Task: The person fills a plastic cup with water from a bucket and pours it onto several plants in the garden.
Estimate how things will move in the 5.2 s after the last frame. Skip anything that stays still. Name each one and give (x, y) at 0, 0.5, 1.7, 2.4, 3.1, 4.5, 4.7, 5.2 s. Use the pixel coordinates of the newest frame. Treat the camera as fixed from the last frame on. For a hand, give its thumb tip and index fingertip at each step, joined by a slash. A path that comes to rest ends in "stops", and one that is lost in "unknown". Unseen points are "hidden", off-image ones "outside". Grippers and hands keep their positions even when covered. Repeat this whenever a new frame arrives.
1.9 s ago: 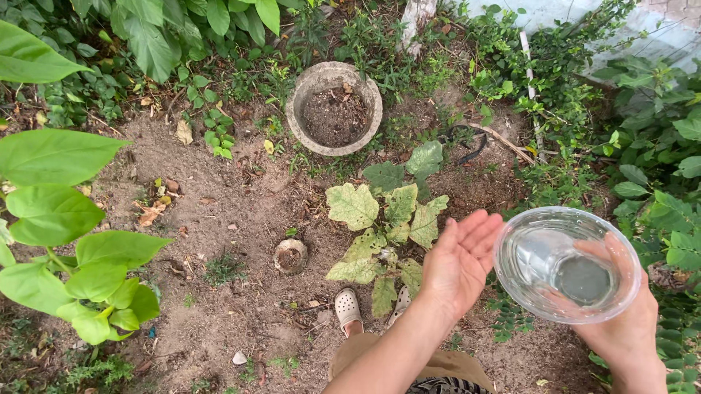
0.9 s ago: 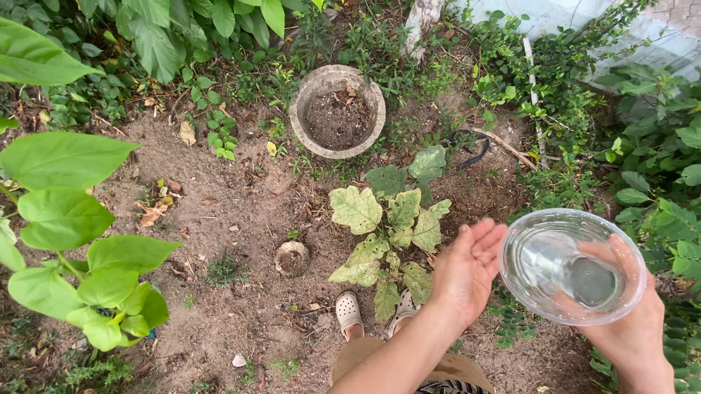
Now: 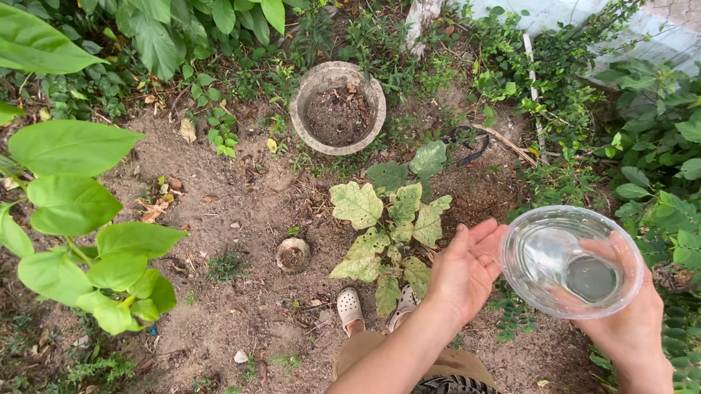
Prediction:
clear plastic cup: (574, 266) (570, 270) (572, 264) (575, 265) (583, 261) (578, 250) (570, 249) (506, 245)
left hand: (460, 221)/(495, 218) (447, 211)/(483, 204) (449, 213)/(483, 208) (445, 212)/(477, 203) (467, 213)/(499, 210) (473, 213)/(494, 205) (557, 305)/(511, 201) (502, 277)/(493, 194)
right hand: (553, 291)/(613, 236) (548, 294)/(612, 239) (549, 288)/(611, 233) (551, 286)/(614, 232) (558, 285)/(626, 232) (551, 277)/(614, 219) (536, 281)/(593, 221) (530, 268)/(525, 225)

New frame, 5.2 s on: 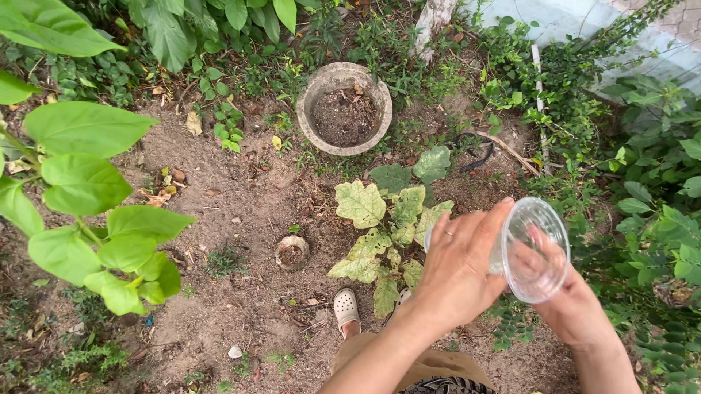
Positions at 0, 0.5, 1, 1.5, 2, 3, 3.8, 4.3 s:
clear plastic cup: (513, 250) (482, 249) (497, 227) (533, 164) (561, 107) (557, 89) (548, 95) (549, 92)
left hand: (507, 282)/(503, 198) (497, 270)/(534, 221) (519, 244)/(568, 194) (567, 177)/(620, 106) (590, 132)/(630, 60) (581, 112)/(623, 53) (578, 119)/(614, 46) (575, 115)/(616, 49)
right hand: (535, 275)/(532, 232) (520, 235)/(499, 229) (538, 205)/(518, 196) (555, 174)/(535, 158) (570, 130)/(549, 117) (576, 123)/(544, 115) (571, 118)/(549, 111) (575, 122)/(545, 116)

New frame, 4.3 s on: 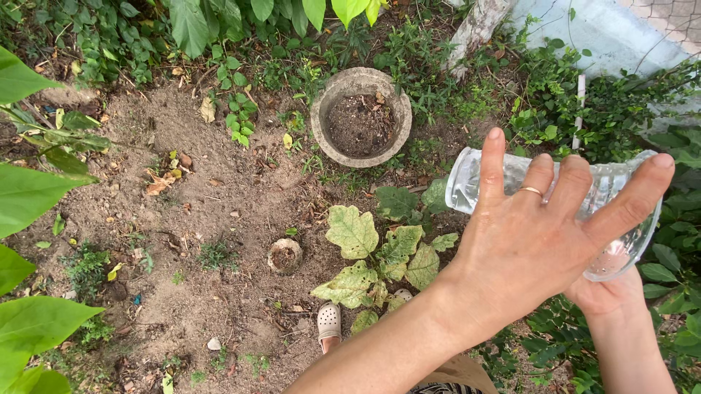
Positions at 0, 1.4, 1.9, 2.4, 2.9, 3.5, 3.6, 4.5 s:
clear plastic cup: (561, 195) (564, 201) (566, 203) (574, 204) (573, 211) (569, 209) (565, 208) (563, 206)
left hand: (590, 224)/(654, 176) (594, 223)/(659, 185) (594, 226)/(645, 204) (602, 234)/(667, 208) (607, 236)/(659, 217) (581, 233)/(643, 229) (576, 235)/(641, 227) (575, 227)/(643, 218)
right hand: (597, 206)/(564, 188) (600, 210)/(568, 195) (599, 208)/(566, 193) (595, 220)/(566, 199) (600, 218)/(564, 203) (592, 228)/(562, 209) (593, 219)/(563, 203) (594, 217)/(557, 204)

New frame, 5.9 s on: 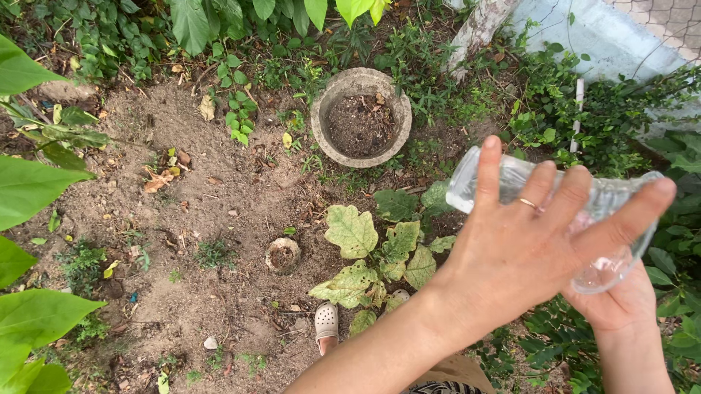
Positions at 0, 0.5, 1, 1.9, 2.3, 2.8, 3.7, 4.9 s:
clear plastic cup: (559, 206) (559, 277) (554, 354) (574, 365) (565, 349) (565, 348) (562, 354) (561, 357)
left hand: (600, 230)/(662, 190) (542, 330)/(507, 210) (394, 260)/(411, 253) (425, 293)/(458, 288) (428, 296)/(463, 293) (432, 290)/(469, 287) (443, 295)/(473, 292) (450, 289)/(483, 285)
right hand: (611, 219)/(580, 203) (518, 349)/(562, 245) (513, 377)/(591, 330) (551, 378)/(603, 361) (547, 364)/(601, 344) (558, 364)/(597, 346) (554, 376)/(598, 360) (568, 373)/(628, 367)

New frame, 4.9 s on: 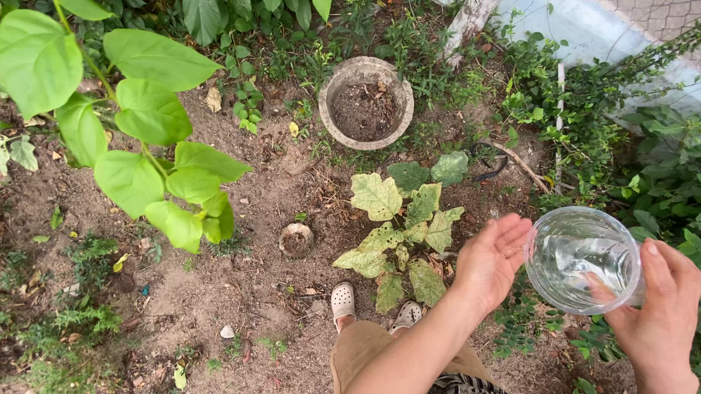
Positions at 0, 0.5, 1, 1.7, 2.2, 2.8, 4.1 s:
clear plastic cup: (589, 263) (590, 256) (599, 250) (642, 265) (637, 269) (649, 269) outside
left hand: (485, 218)/(514, 213) (492, 216)/(517, 217) (504, 217)/(529, 221) (532, 216)/(558, 222) (530, 218)/(557, 222) (590, 254)/(580, 227) outside
right hand: (594, 280)/(651, 250) (593, 277)/(652, 249) (600, 274)/(663, 243) (635, 286)/outside (630, 293)/outside (597, 296)/(674, 249) outside

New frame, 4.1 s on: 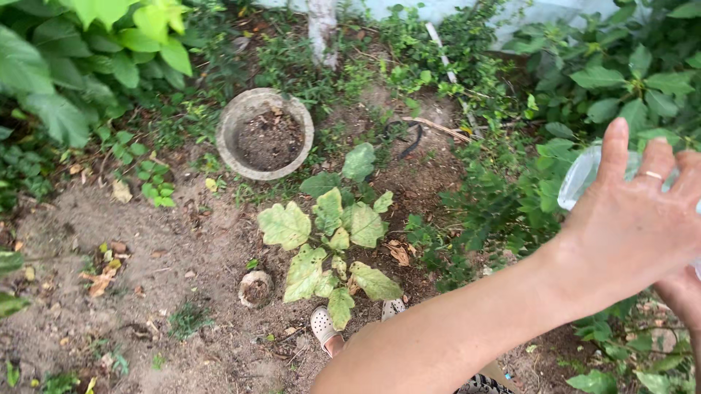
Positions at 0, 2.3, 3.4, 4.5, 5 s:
clear plastic cup: (635, 192) outside (635, 236) outside outside
left hand: (658, 228)/(680, 192) outside (600, 278)/(606, 181) outside/(654, 360) outside
right hand: (680, 232)/(644, 211) outside/(697, 187) (642, 349)/(688, 307) outside outside

